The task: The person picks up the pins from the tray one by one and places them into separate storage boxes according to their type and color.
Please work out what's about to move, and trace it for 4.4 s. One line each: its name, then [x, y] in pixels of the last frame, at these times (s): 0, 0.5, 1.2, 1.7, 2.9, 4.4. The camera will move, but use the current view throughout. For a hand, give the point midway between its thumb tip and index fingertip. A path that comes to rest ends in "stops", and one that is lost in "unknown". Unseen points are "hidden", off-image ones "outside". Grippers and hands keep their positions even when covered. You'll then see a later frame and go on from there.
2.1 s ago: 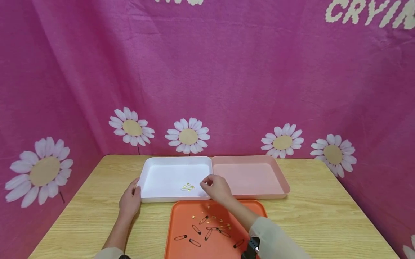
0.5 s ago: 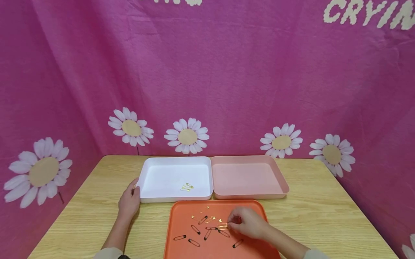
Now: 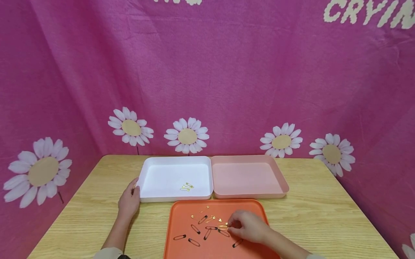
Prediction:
gold safety pin: [223, 227] [223, 227] [224, 226] [227, 224] [219, 203] [206, 187]
right hand: [230, 224] [230, 225] [231, 224] [231, 218] [225, 200] [214, 188]

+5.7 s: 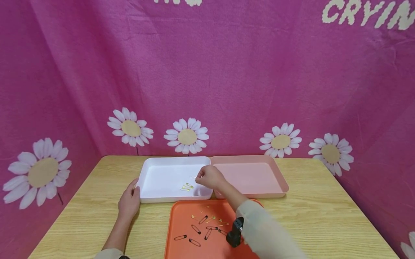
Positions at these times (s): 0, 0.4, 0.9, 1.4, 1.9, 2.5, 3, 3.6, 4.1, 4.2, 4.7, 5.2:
gold safety pin: [193, 178] [188, 177] [189, 181] [187, 183] [187, 184] [187, 186] [187, 186] [187, 186] [187, 186] [187, 186] [187, 186] hidden
right hand: [201, 178] [197, 178] [197, 180] [196, 183] [196, 181] [197, 179] [202, 181] [208, 189] [217, 207] [219, 211] [229, 219] [228, 220]

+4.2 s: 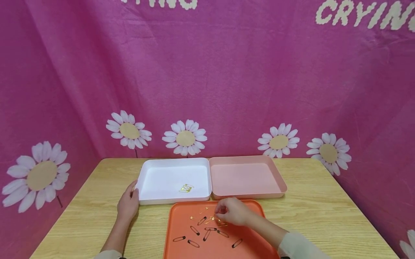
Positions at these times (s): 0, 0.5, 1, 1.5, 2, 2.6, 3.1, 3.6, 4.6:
gold safety pin: [222, 224] [222, 225] [222, 225] [225, 223] [223, 213] [214, 194] [202, 186] [193, 180] [186, 180]
right hand: [217, 211] [227, 220] [227, 220] [228, 216] [226, 206] [218, 195] [209, 188] [200, 182] [193, 181]

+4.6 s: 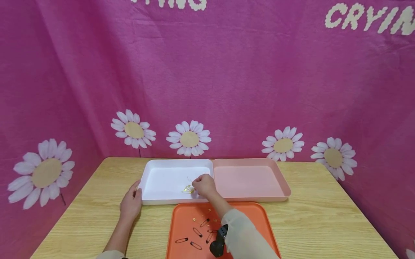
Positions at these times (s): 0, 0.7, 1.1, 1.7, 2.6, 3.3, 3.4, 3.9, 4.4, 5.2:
gold safety pin: [212, 222] [212, 222] [212, 222] [212, 222] [212, 222] [212, 222] [214, 222] [218, 219] [224, 214] [218, 209]
right hand: [196, 182] [198, 183] [199, 180] [202, 182] [215, 201] [223, 219] [224, 218] [229, 215] [237, 205] [226, 207]

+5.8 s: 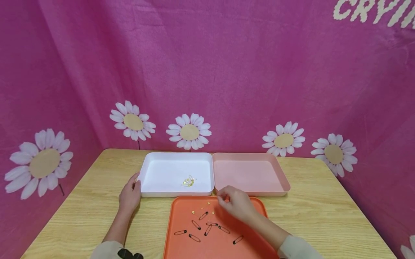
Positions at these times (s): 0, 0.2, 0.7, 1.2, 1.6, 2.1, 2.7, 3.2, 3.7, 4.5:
gold safety pin: [215, 193] [213, 190] [205, 181] [197, 173] [192, 174] stops
right hand: [221, 194] [219, 192] [212, 182] [203, 174] [198, 173] [198, 177] [200, 173] [204, 178] [210, 198] [216, 210]

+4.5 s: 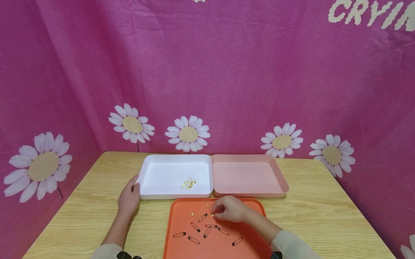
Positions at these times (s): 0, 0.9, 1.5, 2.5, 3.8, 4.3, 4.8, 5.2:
gold safety pin: [213, 217] [213, 209] [206, 197] [189, 174] [187, 181] stops
right hand: [215, 212] [216, 204] [209, 193] [196, 175] [192, 175] [193, 178] [197, 186] [204, 195]

